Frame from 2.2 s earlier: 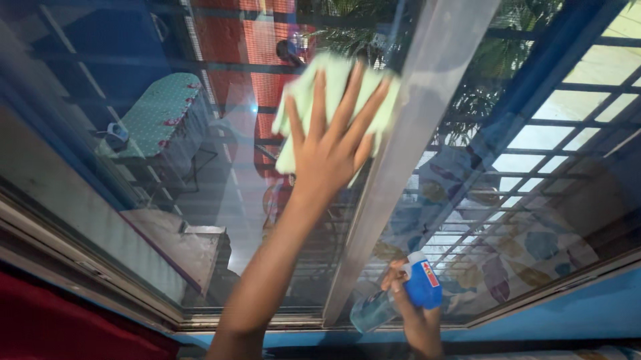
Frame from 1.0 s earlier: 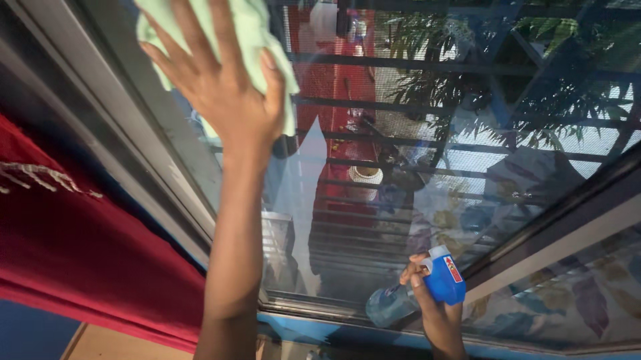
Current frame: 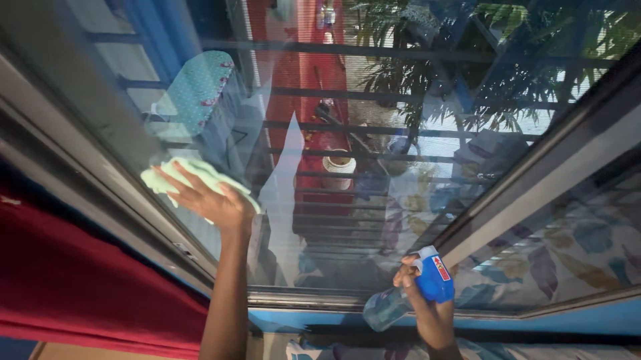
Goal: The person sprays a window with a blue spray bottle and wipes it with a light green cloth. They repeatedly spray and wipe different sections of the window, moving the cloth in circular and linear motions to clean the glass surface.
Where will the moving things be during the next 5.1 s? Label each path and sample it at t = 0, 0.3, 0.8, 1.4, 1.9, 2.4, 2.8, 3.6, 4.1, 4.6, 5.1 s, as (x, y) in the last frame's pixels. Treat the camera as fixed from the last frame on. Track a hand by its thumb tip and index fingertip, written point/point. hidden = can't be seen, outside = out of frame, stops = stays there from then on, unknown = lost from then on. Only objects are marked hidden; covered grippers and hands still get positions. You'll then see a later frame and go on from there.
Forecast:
light green cloth: (198, 186) (257, 151) (397, 152) (381, 215) (377, 133) (207, 156) (201, 222) (252, 110) (433, 132) (371, 232) (377, 202)
spray bottle with blue trigger head: (413, 290) (430, 286) (488, 291) (493, 308) (441, 315) (370, 315) (329, 313) (366, 299) (439, 304) (464, 300) (454, 281)
left hand: (219, 180)/(173, 162) (285, 153)/(237, 131) (427, 163)/(426, 132) (402, 225)/(408, 204) (411, 144)/(421, 112) (243, 157)/(213, 126) (224, 222)/(197, 206) (290, 119)/(273, 74) (452, 151)/(478, 120) (386, 243)/(399, 226) (397, 212)/(408, 192)
right hand: (405, 279)/(406, 264) (421, 276)/(421, 260) (478, 279)/(481, 269) (481, 298)/(479, 281) (431, 303)/(429, 284) (358, 308)/(358, 287) (318, 307)/(319, 288) (356, 290)/(357, 272) (430, 295)/(430, 276) (452, 290)/(453, 274) (439, 274)/(439, 257)

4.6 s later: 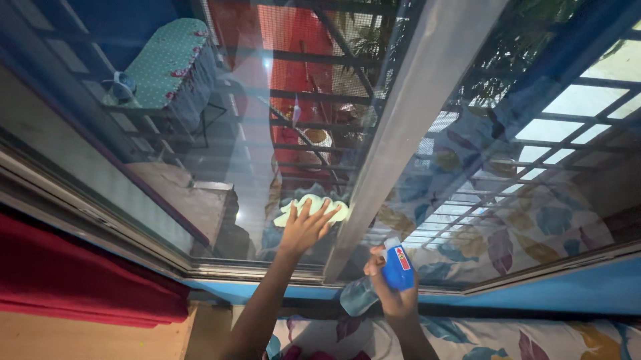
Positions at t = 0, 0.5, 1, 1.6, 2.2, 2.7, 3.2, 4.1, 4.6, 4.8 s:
light green cloth: (312, 211) (310, 180) (249, 147) (175, 189) (177, 141) (339, 92) (323, 160) (167, 172) (123, 190) (132, 188)
spray bottle with blue trigger head: (382, 278) (370, 260) (355, 258) (328, 265) (365, 271) (405, 270) (411, 276) (326, 277) (280, 269) (286, 271)
left hand: (328, 221)/(339, 205) (332, 191)/(340, 171) (286, 158)/(270, 123) (202, 195)/(166, 174) (210, 149)/(161, 112) (377, 105)/(376, 55) (345, 172)/(354, 147) (195, 177)/(167, 153) (144, 193)/(112, 174) (154, 194)/(127, 173)
right hand: (372, 269)/(375, 254) (356, 253)/(359, 237) (343, 247)/(346, 230) (317, 253)/(322, 236) (356, 258)/(359, 243) (396, 257)/(398, 241) (401, 264)/(402, 249) (315, 267)/(318, 250) (268, 258)/(274, 243) (274, 260)/(281, 245)

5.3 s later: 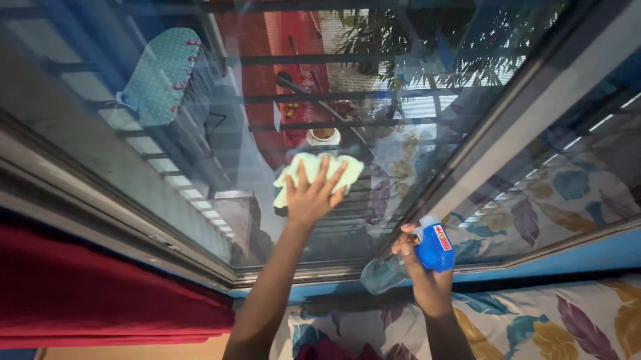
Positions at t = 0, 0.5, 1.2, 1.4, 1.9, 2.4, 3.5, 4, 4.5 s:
light green cloth: (319, 176) (369, 209) (237, 219) (213, 228) (182, 235) (294, 210) (319, 168) (143, 199) (127, 212)
spray bottle with blue trigger head: (413, 257) (437, 259) (350, 259) (327, 265) (317, 273) (362, 267) (425, 252) (318, 260) (305, 265)
left hand: (343, 183)/(344, 162) (387, 217)/(397, 201) (265, 225)/(253, 211) (242, 234)/(225, 218) (206, 236)/(177, 227) (314, 218)/(314, 201) (353, 172)/(347, 147) (176, 195)/(130, 180) (152, 208)/(109, 194)
right hand: (403, 246)/(406, 230) (426, 249)/(428, 234) (339, 250)/(340, 236) (315, 256)/(317, 241) (307, 263)/(310, 249) (351, 258)/(353, 243) (415, 242)/(414, 228) (308, 252)/(309, 237) (296, 255)/(297, 241)

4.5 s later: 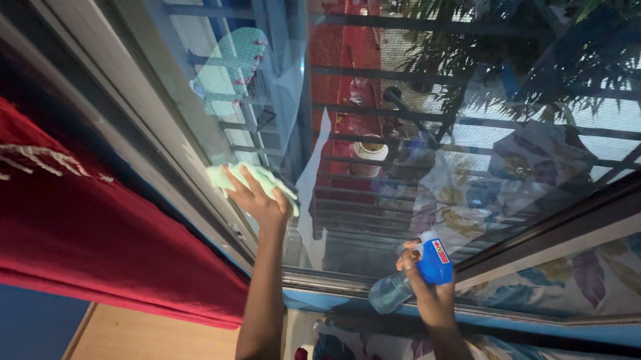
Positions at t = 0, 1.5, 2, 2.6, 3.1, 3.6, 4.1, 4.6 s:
light green cloth: (253, 186) (443, 221) (581, 111) (589, 53) (387, 57) (201, 43) (243, 178) (414, 131)
spray bottle with blue trigger head: (415, 273) (569, 293) (577, 294) (556, 294) (498, 289) (410, 284) (398, 286) (496, 295)
left hand: (273, 187)/(242, 166) (461, 234)/(477, 219) (596, 129)/outside (637, 59)/outside (437, 43)/outside (252, 57)/outside (265, 181)/(238, 158) (448, 143)/(440, 106)
right hand: (406, 260)/(408, 247) (560, 282)/(559, 266) (569, 281)/(568, 265) (547, 282)/(548, 265) (487, 278)/(487, 261) (400, 271)/(401, 256) (388, 274)/(390, 259) (485, 282)/(486, 267)

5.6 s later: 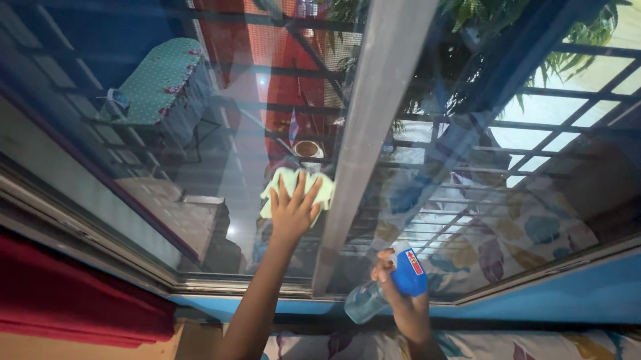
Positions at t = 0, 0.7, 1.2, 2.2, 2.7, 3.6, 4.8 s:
light green cloth: (297, 193) (397, 85) (353, 191) (324, 194) (343, 167) (363, 210) (381, 217)
spray bottle with blue trigger head: (389, 285) (405, 288) (367, 294) (337, 237) (317, 219) (261, 232) (337, 275)
left hand: (319, 201)/(318, 179) (409, 87)/(373, 40) (372, 192)/(343, 163) (321, 260)/(313, 221) (334, 248)/(310, 213) (280, 256)/(259, 225) (356, 294)/(334, 267)
right hand: (382, 274)/(383, 257) (399, 276)/(403, 260) (363, 275)/(368, 261) (319, 228)/(336, 201) (328, 229)/(349, 168) (320, 216)/(326, 202) (375, 226)/(355, 213)

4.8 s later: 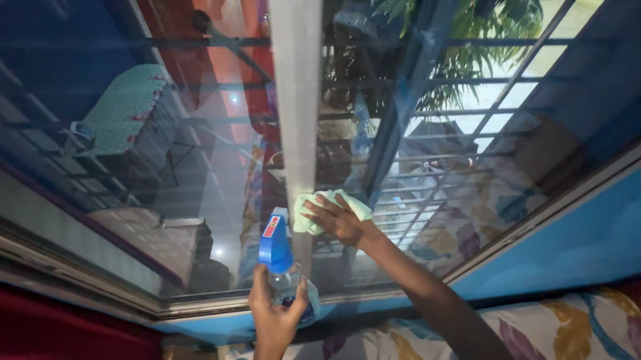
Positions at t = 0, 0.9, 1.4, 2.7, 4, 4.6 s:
light green cloth: (329, 211) (575, 122) (461, 78) (386, 50) (564, 140) (565, 138)
spray bottle with blue trigger head: (283, 268) (332, 274) (302, 287) (314, 294) (411, 279) (373, 287)
left hand: (304, 282)/(280, 261) (356, 285)/(328, 267) (324, 299)/(296, 279) (337, 305)/(309, 284) (434, 286)/(409, 270) (400, 295)/(372, 277)
right hand: (325, 220)/(303, 211) (558, 127)/(611, 102) (399, 115)/(461, 50) (349, 85)/(353, 13) (525, 151)/(563, 115) (526, 140)/(581, 111)

